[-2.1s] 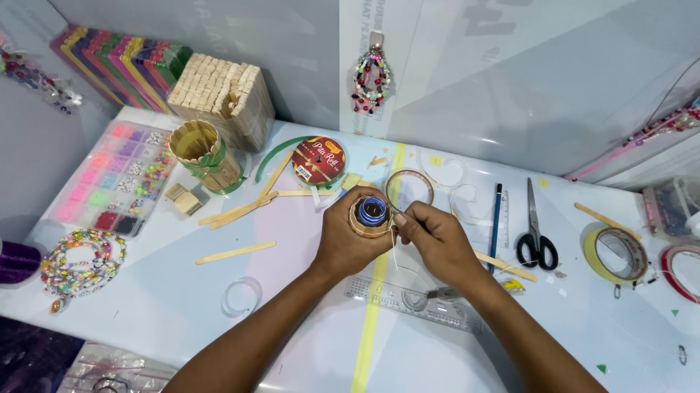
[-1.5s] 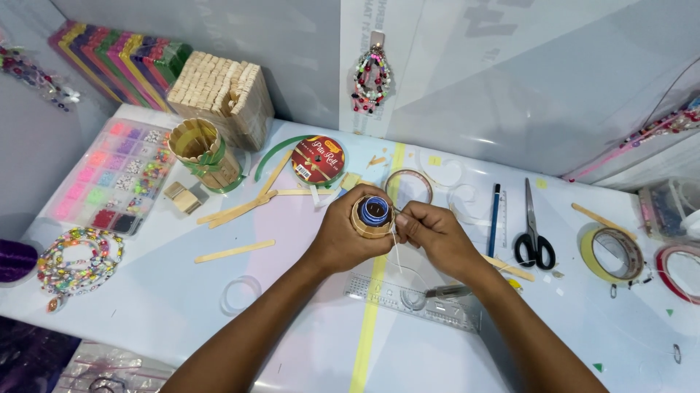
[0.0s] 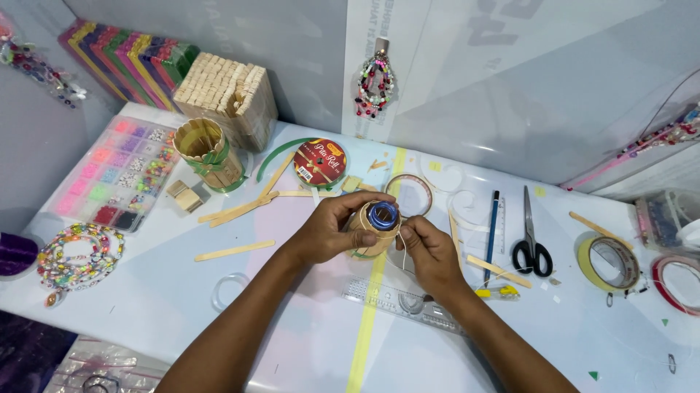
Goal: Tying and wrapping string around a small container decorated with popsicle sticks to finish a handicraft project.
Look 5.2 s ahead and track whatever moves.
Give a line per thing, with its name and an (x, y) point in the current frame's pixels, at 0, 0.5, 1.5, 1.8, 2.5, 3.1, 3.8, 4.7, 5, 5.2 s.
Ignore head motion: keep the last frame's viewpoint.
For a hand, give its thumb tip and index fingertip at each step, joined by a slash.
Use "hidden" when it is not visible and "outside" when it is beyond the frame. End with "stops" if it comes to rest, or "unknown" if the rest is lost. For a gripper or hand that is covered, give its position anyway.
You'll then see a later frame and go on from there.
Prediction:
left hand: (379, 239)/(390, 199) (394, 260)/(399, 220) (395, 261)/(401, 224) (394, 258)/(398, 222) (404, 265)/(401, 208) (401, 255)/(401, 211) (405, 256)/(399, 232) (398, 255)/(412, 204) (400, 241)/(392, 239) (400, 240)/(390, 238)
right hand: (403, 227)/(396, 245) (409, 229)/(402, 249) (401, 241)/(397, 267) (399, 245)/(393, 271) (399, 249)/(395, 270) (398, 248)/(393, 272) (398, 252)/(398, 273) (396, 252)/(395, 272) (393, 255)/(396, 277) (392, 260)/(398, 283)

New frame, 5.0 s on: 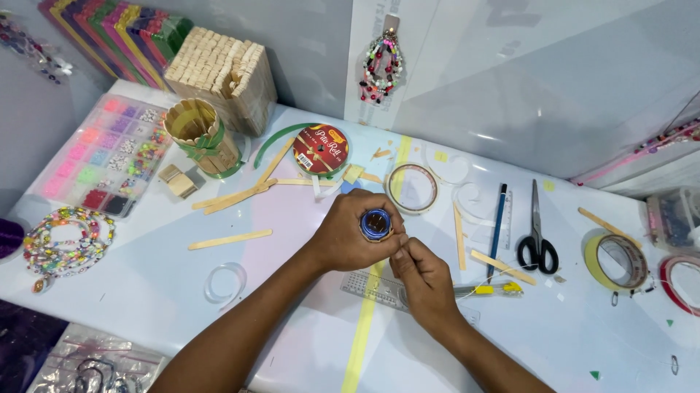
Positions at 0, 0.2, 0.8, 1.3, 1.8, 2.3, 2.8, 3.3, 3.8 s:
popsicle-stick covered bottle with blue neck: (373, 228) (373, 229) (373, 229) (372, 228) (351, 227) (345, 224) (344, 228) (342, 227) (349, 225)
thin white string: (402, 247) (401, 249) (402, 249) (399, 245) (379, 226) (376, 220) (383, 231) (355, 195) hidden
left hand: (405, 237)/(397, 235) (405, 237)/(394, 235) (410, 241)/(398, 236) (404, 239)/(396, 234) (371, 207)/(361, 200) (354, 194)/(347, 184) (344, 200)/(341, 187) (352, 209)/(345, 197) (379, 226)/(368, 220)
right hand: (396, 251)/(398, 273) (395, 257)/(401, 280) (398, 256)/(398, 278) (396, 252)/(393, 275) (400, 227)/(389, 249) (428, 206)/(409, 227) (439, 204)/(425, 232) (427, 235)/(425, 260) (420, 253)/(427, 226)

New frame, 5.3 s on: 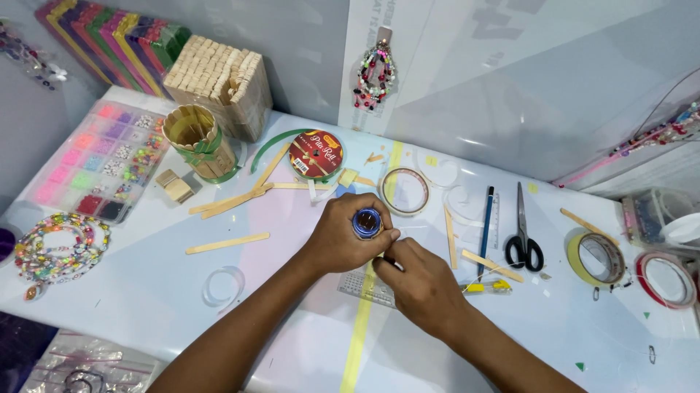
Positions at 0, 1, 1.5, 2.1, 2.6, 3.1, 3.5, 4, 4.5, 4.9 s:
popsicle-stick covered bottle with blue neck: (365, 229) (365, 232) (366, 233) (367, 235) (371, 235) (374, 231) (364, 236) (362, 240) (372, 245) (394, 249)
thin white string: (407, 228) (402, 238) (405, 242) (374, 254) (374, 253) (376, 231) hidden hidden hidden (381, 226)
left hand: (398, 232)/(386, 228) (371, 259)/(385, 214) (373, 267)/(394, 226) (369, 263)/(389, 235) (371, 261)/(389, 224) (384, 258)/(403, 218) (381, 263)/(402, 230) (381, 271)/(398, 242) (395, 253)/(402, 240) (407, 266)/(420, 238)
right hand: (399, 256)/(384, 264) (382, 256)/(366, 260) (391, 258)/(370, 260) (385, 291)/(378, 293) (383, 282)/(378, 297) (403, 280)/(387, 289) (380, 257)/(370, 270) (376, 253)/(377, 266) (383, 240)/(379, 249) (389, 194)/(377, 208)

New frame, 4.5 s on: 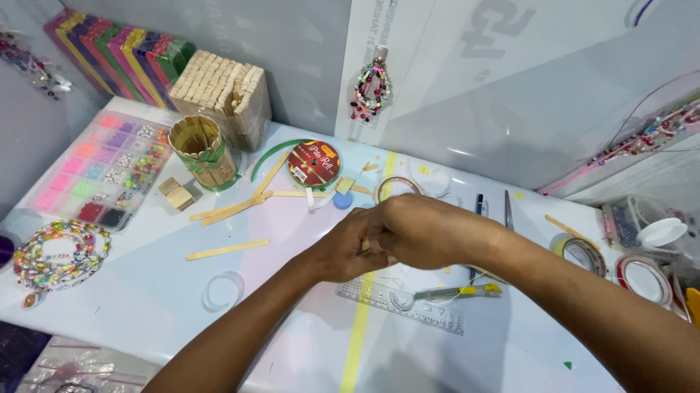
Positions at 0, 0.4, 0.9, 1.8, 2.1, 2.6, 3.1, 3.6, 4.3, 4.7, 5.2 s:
popsicle-stick covered bottle with blue neck: (371, 246) (392, 249) (378, 245) (387, 238) (385, 237) (364, 228) (342, 226) (335, 233) (348, 221) (362, 223) (374, 221)
thin white string: hidden (380, 227) (379, 225) (378, 222) (380, 213) (392, 194) (395, 191) (396, 207) (387, 210) (394, 204) (401, 223)
left hand: (392, 253)/(399, 241) (405, 265)/(416, 238) (401, 247)/(415, 224) (403, 257)/(410, 224) (398, 258)/(404, 222) (374, 229)/(383, 206) (325, 195)/(367, 189) (317, 200)/(370, 200) (348, 192)/(365, 191) (377, 203)/(379, 197) (380, 224)/(365, 171)
right hand: (382, 240)/(378, 249) (387, 196)/(375, 210) (368, 219)/(356, 234) (369, 180)/(368, 184) (386, 169)/(384, 170) (412, 188)/(407, 196) (436, 193)/(429, 207) (436, 213)/(426, 227) (413, 235)/(413, 245) (413, 229)/(409, 239) (415, 224)/(405, 229)

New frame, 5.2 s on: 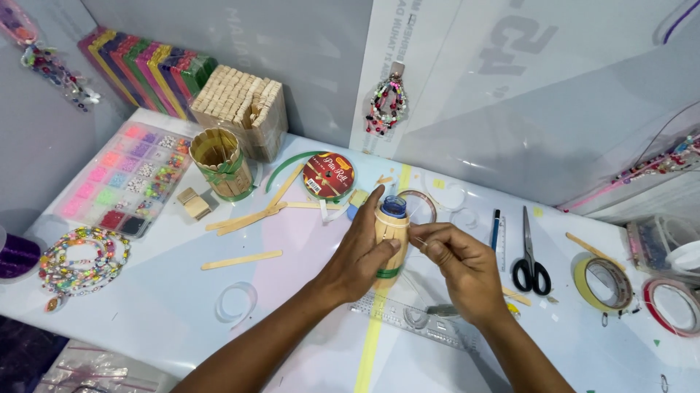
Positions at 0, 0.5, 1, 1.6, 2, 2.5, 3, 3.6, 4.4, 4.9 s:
popsicle-stick covered bottle with blue neck: (388, 238) (392, 247) (381, 239) (381, 234) (381, 237) (375, 233) (376, 234) (386, 236) stops
thin white string: (416, 240) (426, 233) (419, 240) (409, 247) (407, 250) (410, 244) (401, 258) (396, 255) (392, 262) (391, 262)
left hand: (394, 242)/(380, 187) (418, 256)/(401, 210) (407, 252)/(397, 224) (401, 246)/(392, 219) (403, 250)/(395, 222) (398, 242)/(386, 215) (403, 244)/(388, 218) (414, 256)/(395, 214) (409, 245)/(383, 212) (411, 246)/(383, 212)
right hand: (430, 243)/(419, 247) (445, 227)/(438, 242) (435, 236)/(427, 253) (425, 236)/(416, 248) (419, 238)/(411, 250) (422, 248)/(414, 259) (409, 256)/(404, 261) (399, 261)/(398, 274) (388, 265)/(383, 268) (391, 269)/(386, 274)

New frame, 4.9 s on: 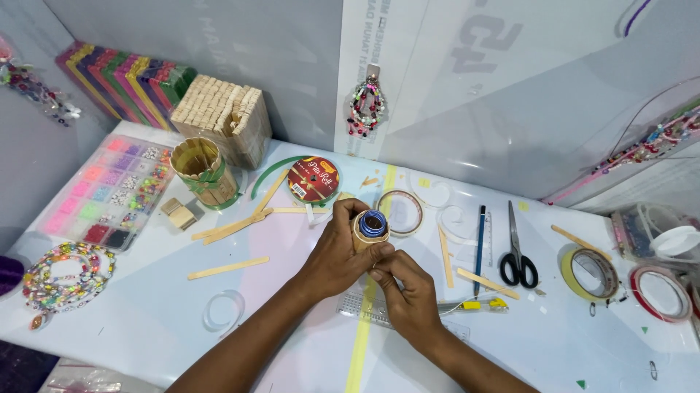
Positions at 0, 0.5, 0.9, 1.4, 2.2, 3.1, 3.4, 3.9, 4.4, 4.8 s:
thin white string: (375, 262) hidden hidden hidden (376, 266) (415, 259) (428, 224) (428, 186) stops
left hand: (392, 246)/(365, 213) (391, 249)/(367, 215) (391, 248)/(379, 209) (389, 248)/(389, 211) (390, 242)/(384, 214) stops
right hand: (375, 269)/(370, 275) (365, 275)/(360, 279) (367, 276)/(361, 284) (370, 276)/(362, 282) (371, 282)/(368, 287) (437, 278)/(433, 279) (471, 226)/(464, 231) (456, 191)/(456, 182) (465, 217)/(457, 209) (510, 276)/(503, 266)

